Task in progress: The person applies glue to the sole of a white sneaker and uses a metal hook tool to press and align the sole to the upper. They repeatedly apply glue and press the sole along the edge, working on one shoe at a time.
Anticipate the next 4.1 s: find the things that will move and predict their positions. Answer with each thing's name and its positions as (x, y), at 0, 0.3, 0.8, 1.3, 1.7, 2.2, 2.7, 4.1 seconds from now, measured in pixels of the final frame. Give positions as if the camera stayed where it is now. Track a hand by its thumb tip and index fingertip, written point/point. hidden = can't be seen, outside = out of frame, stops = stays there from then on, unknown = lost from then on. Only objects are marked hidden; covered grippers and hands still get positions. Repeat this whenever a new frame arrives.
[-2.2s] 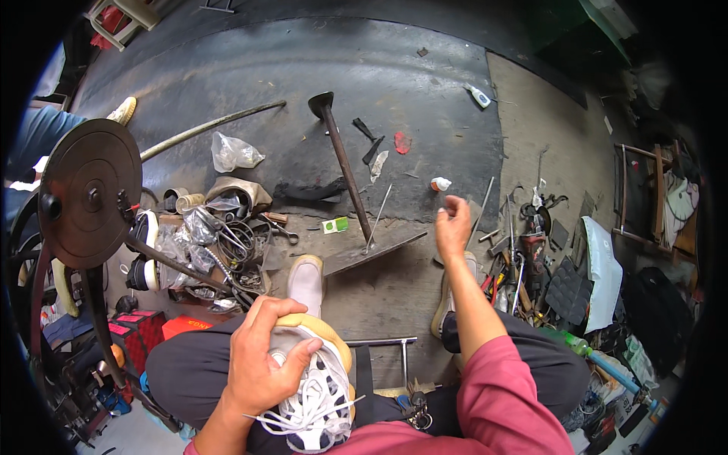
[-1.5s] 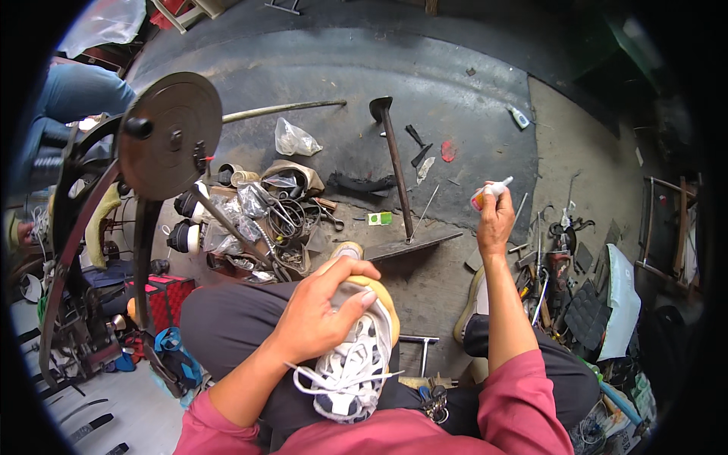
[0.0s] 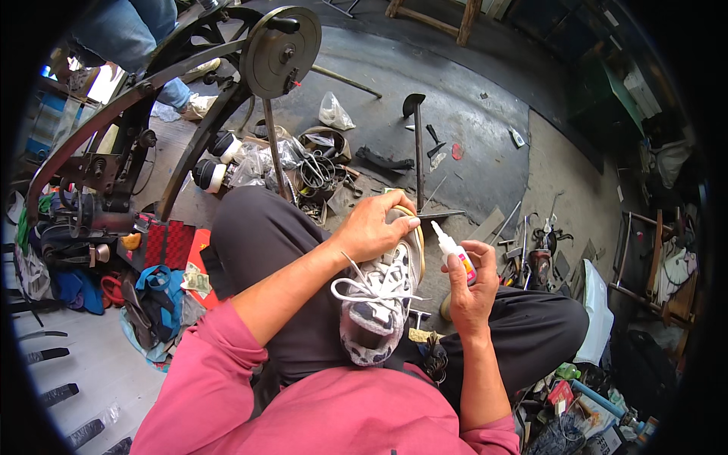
small white glue bottle: (457, 257) (450, 258) (445, 254) (440, 253) (441, 262) (440, 270) (469, 251) (443, 254)
right hand: (451, 257)/(462, 245) (444, 260)/(456, 247) (436, 253)/(449, 242) (430, 247)/(448, 237) (430, 257)/(448, 245) (430, 266)/(447, 257) (466, 256)/(465, 243) (429, 259)/(429, 244)

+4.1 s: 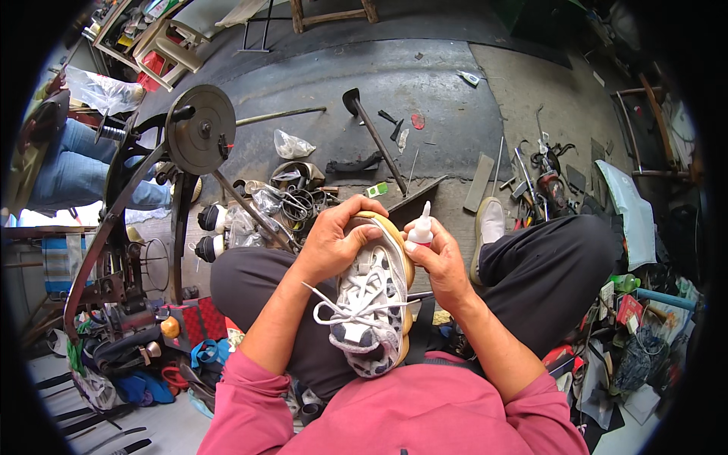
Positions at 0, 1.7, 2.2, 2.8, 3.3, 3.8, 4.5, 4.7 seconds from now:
white sneaker with yellow sole: (373, 296) (373, 296) (397, 299) (409, 296) (415, 283) (415, 287) (414, 288) (412, 297)
small white glue bottle: (420, 232) (436, 242) (470, 235) (477, 225) (483, 217) (483, 219) (484, 216) (485, 238)
left hand: (379, 229)/(382, 215) (399, 235)/(397, 208) (436, 263)/(437, 211) (453, 254)/(448, 222) (458, 243)/(455, 213) (459, 244)/(458, 218) (456, 237)/(461, 219) (456, 249)/(463, 229)
right hand: (408, 244)/(406, 228) (414, 255)/(422, 238) (453, 239)/(454, 238) (458, 235)/(464, 233) (463, 226)/(468, 223) (462, 227)/(468, 226) (462, 227)/(467, 224) (461, 250)/(466, 238)

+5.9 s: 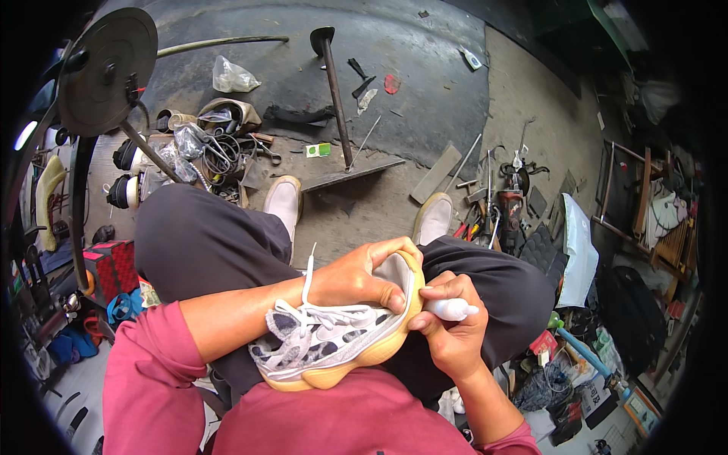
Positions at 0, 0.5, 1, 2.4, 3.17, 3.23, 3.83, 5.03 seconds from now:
left hand: (407, 312)/(416, 276) (411, 312)/(410, 252) (398, 305)/(392, 268) (405, 306)/(397, 281) (409, 296)/(396, 278) (408, 296)/(397, 277) (407, 302)/(396, 276) (403, 303)/(393, 278)

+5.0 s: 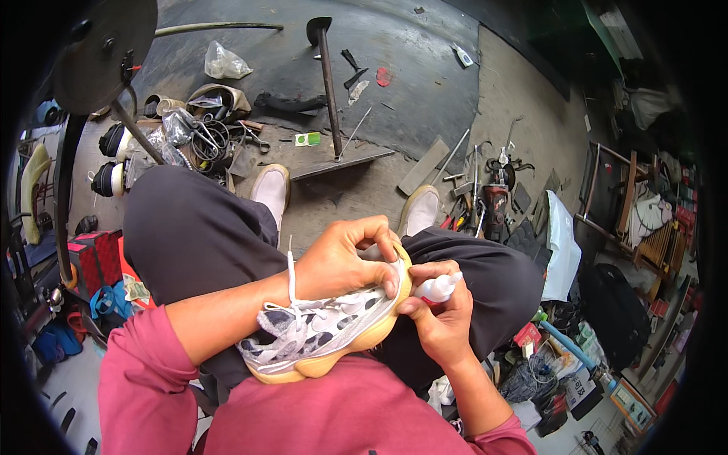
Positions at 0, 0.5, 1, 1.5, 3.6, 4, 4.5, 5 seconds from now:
white sneaker with yellow sole: (330, 322) (324, 323) (320, 323) (321, 323) (317, 326) stops
small white glue bottle: (437, 289) (428, 290) (426, 286) (427, 286) (424, 288) (422, 288) (420, 291) (422, 296)
left hand: (397, 290)/(388, 265) (392, 290)/(382, 265) (391, 291)/(380, 266) (392, 292)/(385, 260) (391, 271)/(404, 264) (389, 267)/(401, 264) (391, 270)/(404, 265) (389, 284)/(406, 269)
right hand: (394, 298)/(413, 275) (392, 302)/(404, 280) (390, 299)/(402, 280) (391, 300)/(402, 280) (387, 302)/(401, 279) (385, 301)/(399, 281) (383, 304)/(397, 281) (383, 309)/(400, 286)

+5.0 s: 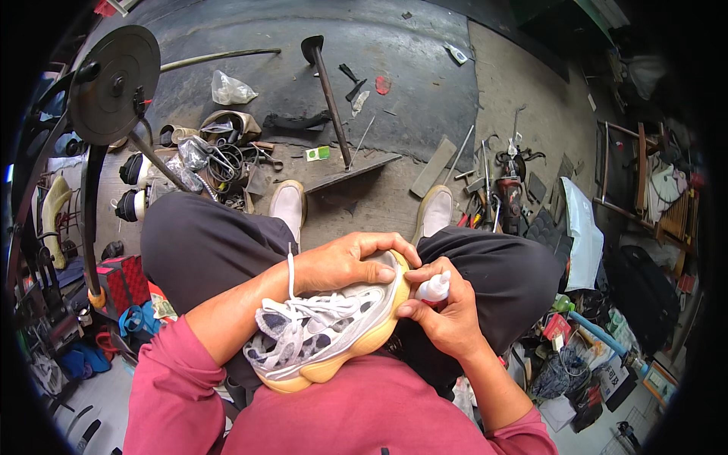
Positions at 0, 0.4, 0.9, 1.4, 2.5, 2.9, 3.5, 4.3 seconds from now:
left hand: (398, 280)/(416, 264) (393, 294)/(413, 269) (398, 291)/(411, 272) (398, 282)/(408, 271) (397, 277)/(397, 260) (399, 270)/(399, 255) (400, 267)/(397, 255) (397, 263)/(394, 254)

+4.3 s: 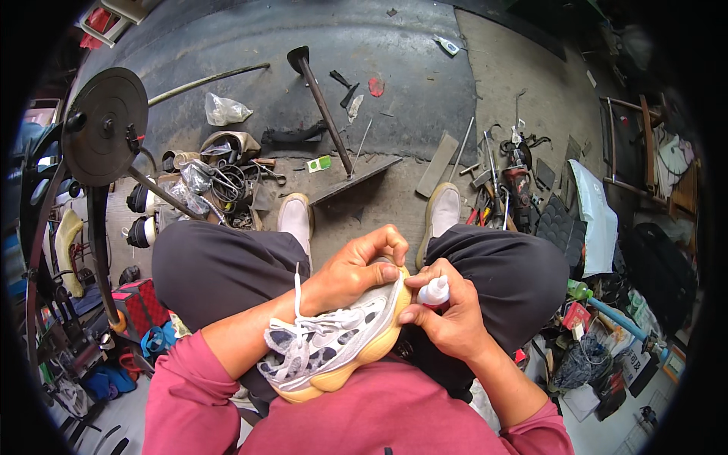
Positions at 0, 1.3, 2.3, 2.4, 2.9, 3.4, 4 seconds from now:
white sneaker with yellow sole: (339, 338) (325, 336) (306, 333) (308, 332) (297, 294) (297, 285) (296, 306)
small white glue bottle: (433, 292) (475, 289) (446, 168) (442, 175) (431, 127) (435, 129) (425, 121)
left hand: (400, 273)/(397, 263) (378, 265)/(367, 252) (340, 250)/(331, 233) (340, 251)/(330, 235) (321, 229)/(313, 229) (323, 224)/(321, 205) (320, 237)/(320, 215)
right hand: (398, 309)/(410, 287) (431, 280)/(433, 262) (430, 163)/(436, 159) (429, 169)/(437, 163) (425, 129)/(433, 123) (428, 136)/(445, 130) (404, 150)/(402, 148)

